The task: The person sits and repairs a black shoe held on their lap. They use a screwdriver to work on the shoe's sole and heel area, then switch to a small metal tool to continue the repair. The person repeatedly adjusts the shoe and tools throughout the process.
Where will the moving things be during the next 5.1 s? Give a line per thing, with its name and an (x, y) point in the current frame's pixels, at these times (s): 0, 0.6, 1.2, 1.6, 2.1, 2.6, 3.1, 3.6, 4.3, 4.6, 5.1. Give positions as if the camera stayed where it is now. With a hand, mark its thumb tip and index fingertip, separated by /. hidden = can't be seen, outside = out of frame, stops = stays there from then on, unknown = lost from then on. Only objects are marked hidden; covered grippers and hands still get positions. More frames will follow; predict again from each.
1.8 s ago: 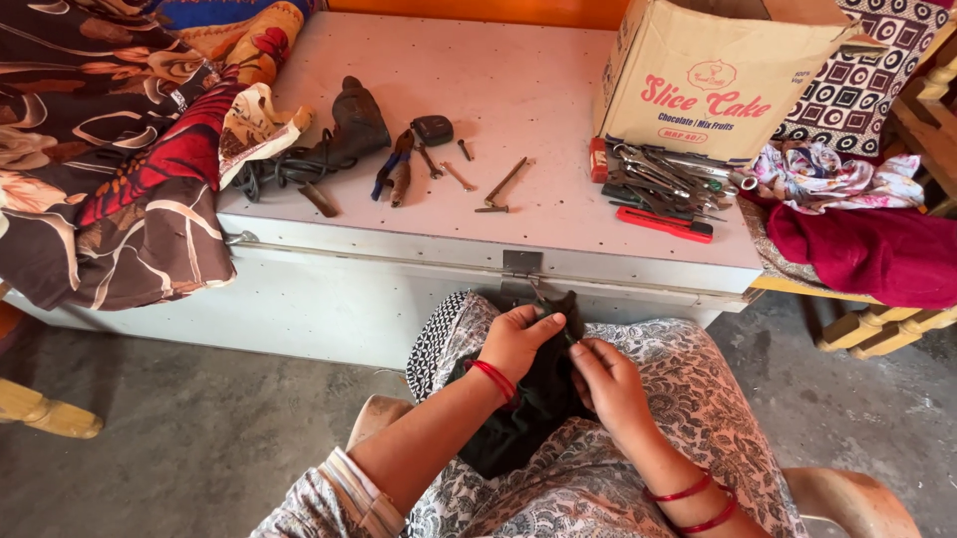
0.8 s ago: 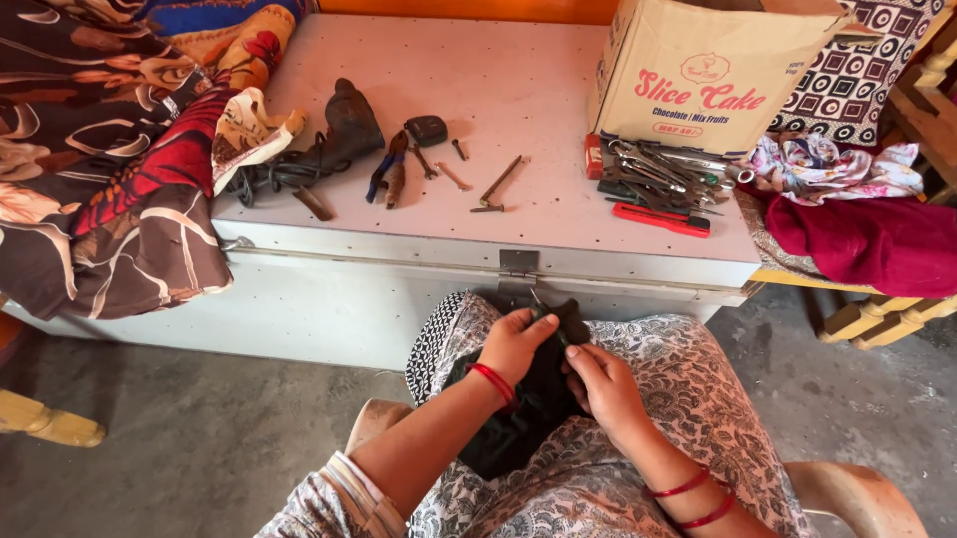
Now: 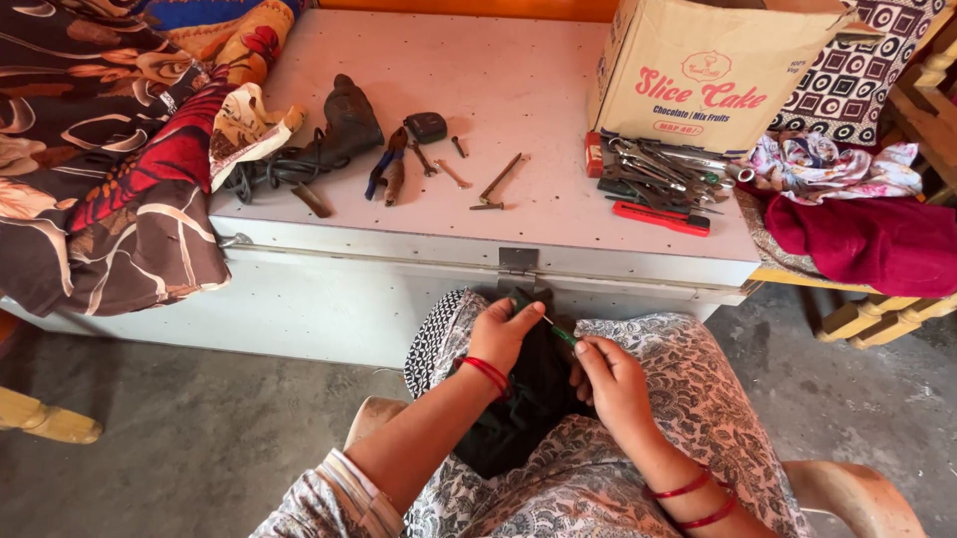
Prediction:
black cloth: (520, 400) (522, 400) (502, 383) (523, 406) (508, 384) (517, 408) (522, 397) (522, 407) stops
left hand: (539, 304)/(540, 308) (539, 307)/(545, 315) (484, 274)/(490, 278) (555, 319)/(558, 330) (499, 283)/(509, 287) (538, 308)/(541, 313) (536, 308)/(542, 313) (553, 319)/(558, 329) stops
right hand: (581, 347)/(568, 347) (582, 346)/(569, 348) (578, 351)/(564, 360) (575, 350)/(566, 360) (574, 353)/(560, 366) (561, 362)/(558, 371) (576, 348)/(560, 362) (577, 349)/(565, 373) (566, 359)/(564, 357) (575, 348)/(564, 360) (580, 349)/(563, 377)

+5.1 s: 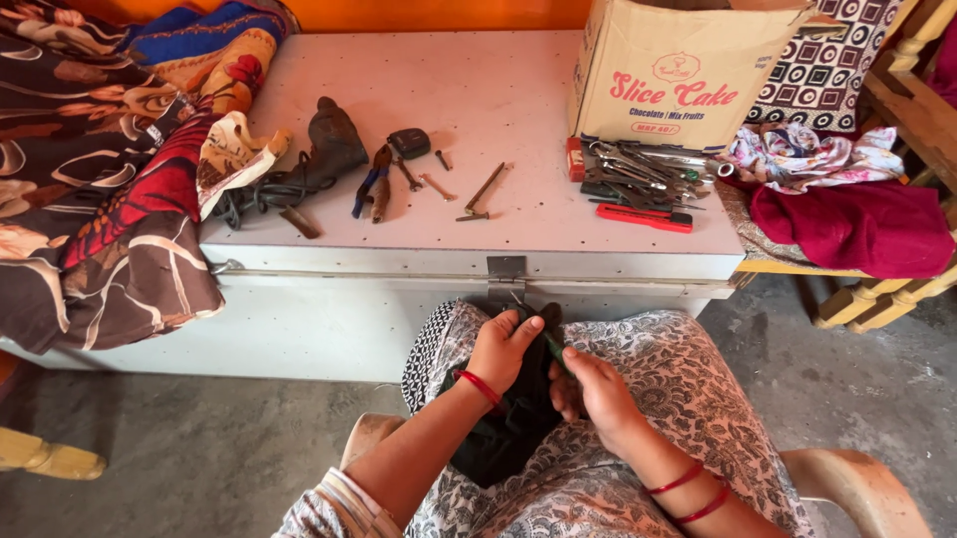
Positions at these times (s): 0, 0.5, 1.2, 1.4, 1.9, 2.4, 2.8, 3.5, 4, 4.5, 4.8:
black cloth: (514, 412) (506, 395) (505, 398) (507, 395) (514, 406) (514, 407) (509, 399) (530, 411) (484, 390) (514, 393) (521, 408)
green-handled screwdriver: (547, 338) (548, 328) (540, 341) (549, 330) (546, 335) (549, 332) (542, 338) (572, 320) (557, 331) stops
left hand: (539, 321)/(542, 332) (508, 297)/(516, 295) (503, 293)/(513, 292) (500, 294)/(511, 302) (529, 307)/(536, 315) (531, 315)/(537, 319) (511, 299)/(516, 300) (528, 375)/(511, 365) (550, 322)/(541, 309) (496, 280)/(528, 293) (539, 321)/(550, 314)
right hand: (570, 350)/(555, 380) (572, 350)/(564, 370) (554, 360)/(550, 377) (563, 354)/(557, 369) (558, 358)/(553, 375) (560, 357)/(555, 374) (556, 362)/(555, 381) (579, 343)/(571, 359) (564, 353)/(558, 366) (568, 347)/(563, 357) (561, 354)/(557, 364)

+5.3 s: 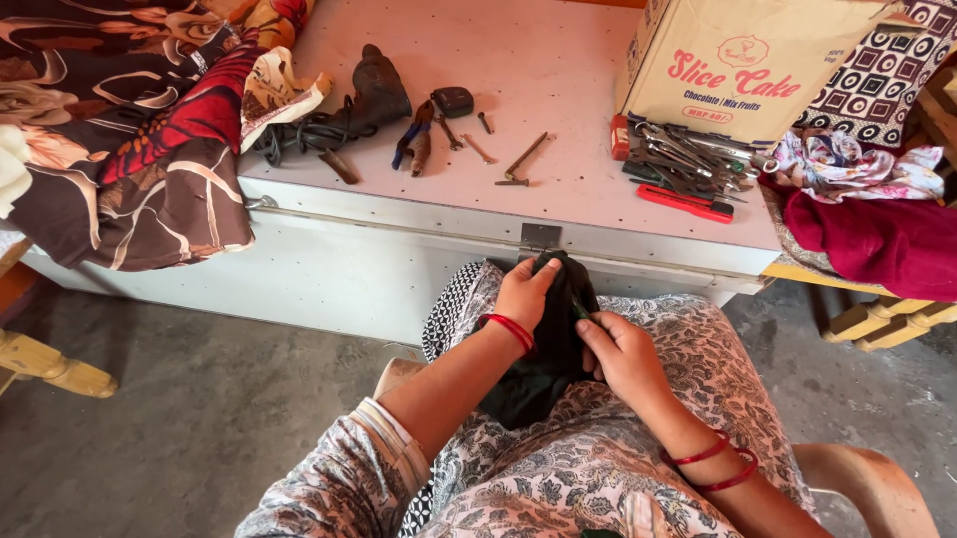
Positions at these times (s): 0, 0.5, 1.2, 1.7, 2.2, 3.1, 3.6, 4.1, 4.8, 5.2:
black cloth: (543, 359) (551, 364) (539, 344) (555, 366) (541, 341) (543, 354) (534, 344) (546, 360) (553, 360) (526, 345)
green-handled screwdriver: (582, 311) (589, 298) (598, 286) (584, 293) (596, 302) (589, 306) (579, 317) (584, 322) (586, 311) (587, 305)
left hand: (554, 260)/(563, 261) (586, 279)/(592, 279) (539, 246)/(539, 250) (578, 283)/(576, 283) (520, 248)/(521, 243) (547, 261)/(552, 264) (526, 250)/(525, 250) (568, 274)/(563, 268) (577, 284)/(581, 282) (512, 250)/(507, 253)
right hand: (583, 325)/(579, 338) (599, 315)/(589, 341) (614, 312)/(596, 338) (587, 338)/(586, 330) (599, 335)/(589, 323) stops

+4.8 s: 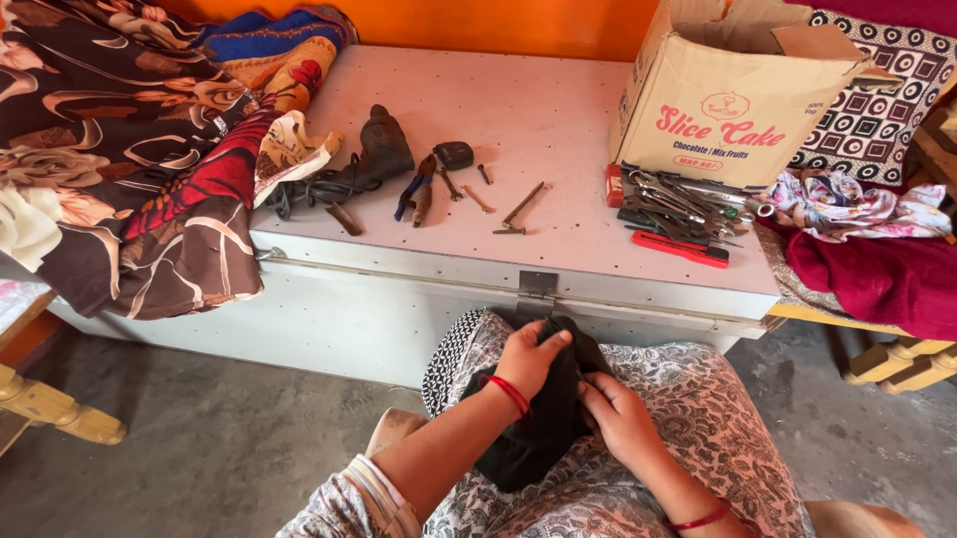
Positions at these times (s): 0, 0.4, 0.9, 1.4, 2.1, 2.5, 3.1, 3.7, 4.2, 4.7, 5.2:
black cloth: (544, 411) (520, 395) (545, 412) (532, 406) (527, 402) (541, 407) (549, 415) stops
green-handled screwdriver: (577, 361) (578, 354) (576, 356) (574, 357) (578, 351) (577, 358) (583, 343) (577, 354) (585, 358) (584, 336) (585, 363)
left hand: (565, 334)/(571, 331) (504, 300)/(500, 303) (568, 336)/(568, 335) (548, 322)/(549, 322) (543, 314)/(533, 309) (560, 324)/(562, 325) (591, 346)/(593, 348) (570, 334)/(577, 341) (579, 343)/(585, 345) (586, 351)/(576, 337) (575, 332)/(556, 341)
right hand: (581, 387)/(575, 391) (585, 385)/(578, 396) (583, 386)/(577, 387) (586, 381)/(580, 393) (595, 375)/(582, 389) (590, 377)/(580, 392) (599, 370)/(589, 393) (594, 368)/(584, 395) (602, 369)/(588, 402) (611, 367)/(616, 348) (616, 369)/(610, 348)

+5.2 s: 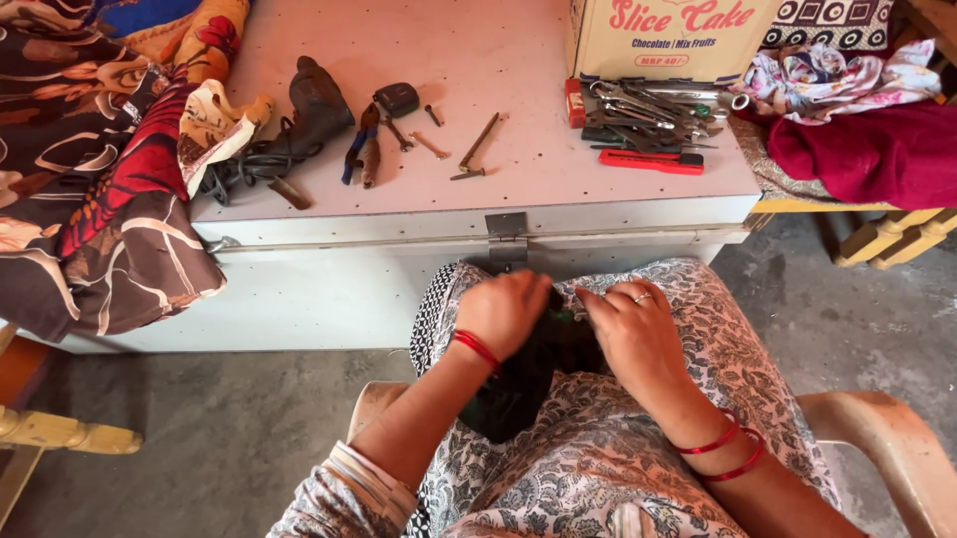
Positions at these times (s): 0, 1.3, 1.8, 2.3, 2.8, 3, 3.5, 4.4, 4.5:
black cloth: (526, 368) (542, 367) (540, 369) (535, 375) (524, 375) (524, 359) (490, 348) (527, 370) (527, 376)
green-handled screwdriver: (559, 311) (582, 301) (579, 303) (578, 306) (567, 309) (567, 295) (573, 278) (570, 306) (575, 307)
left hand: (544, 281)/(527, 292) (546, 303)/(574, 270) (550, 306)/(570, 279) (556, 311)/(575, 278) (536, 303)/(546, 267) (510, 288)/(501, 242) (570, 340)/(591, 295) (537, 293)/(545, 261) (550, 309)/(560, 276)
right hand: (592, 313)/(583, 292) (590, 318)/(588, 334) (586, 322)/(588, 319) (583, 321)/(586, 326) (583, 318)/(562, 337) (581, 319)/(569, 324) (594, 314)/(589, 331) (581, 327)/(576, 328) (583, 324)/(578, 323)

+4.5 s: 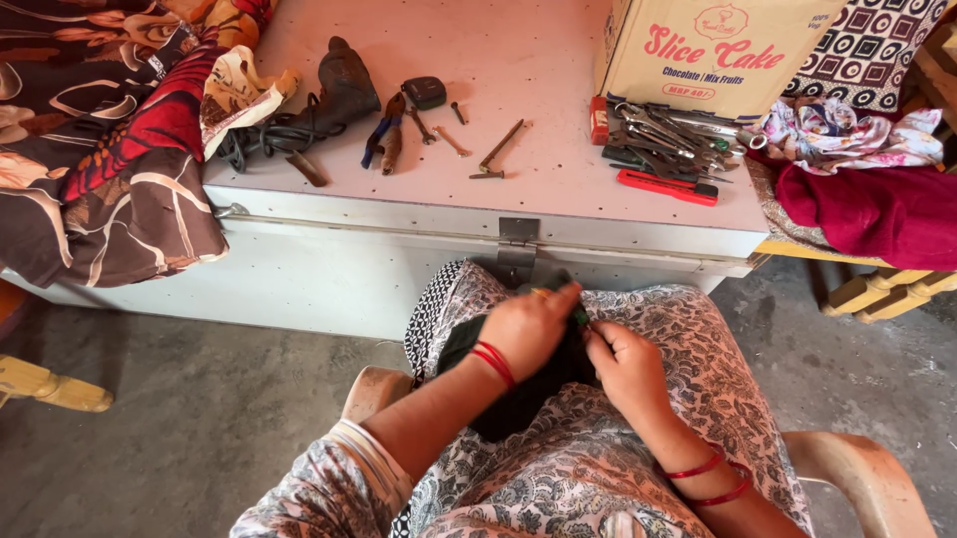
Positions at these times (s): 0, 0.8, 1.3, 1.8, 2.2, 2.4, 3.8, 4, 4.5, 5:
black cloth: (528, 380) (528, 384) (498, 350) (502, 356) (530, 377) (527, 383) (505, 346) (511, 371) (524, 376) (521, 375)
green-handled screwdriver: (582, 318) (589, 322) (593, 324) (597, 326) (611, 294) (590, 315) (564, 312) (577, 324) (573, 315) (572, 316)
left hand: (558, 317)/(572, 286) (563, 325)/(582, 303) (572, 340)/(594, 310) (574, 341)/(593, 307) (546, 313)/(570, 279) (554, 308)/(576, 269) (470, 243)/(477, 237) (561, 313)/(569, 282) (539, 299)/(555, 273) (539, 301)/(556, 277)
right hand: (588, 336)/(582, 334) (589, 334)/(585, 331) (592, 335)/(590, 334) (595, 338)/(594, 344) (618, 319)/(603, 320) (598, 328)/(588, 328) (580, 339)/(567, 340) (587, 337)/(573, 337) (587, 338)/(574, 328) (588, 338)/(577, 330)

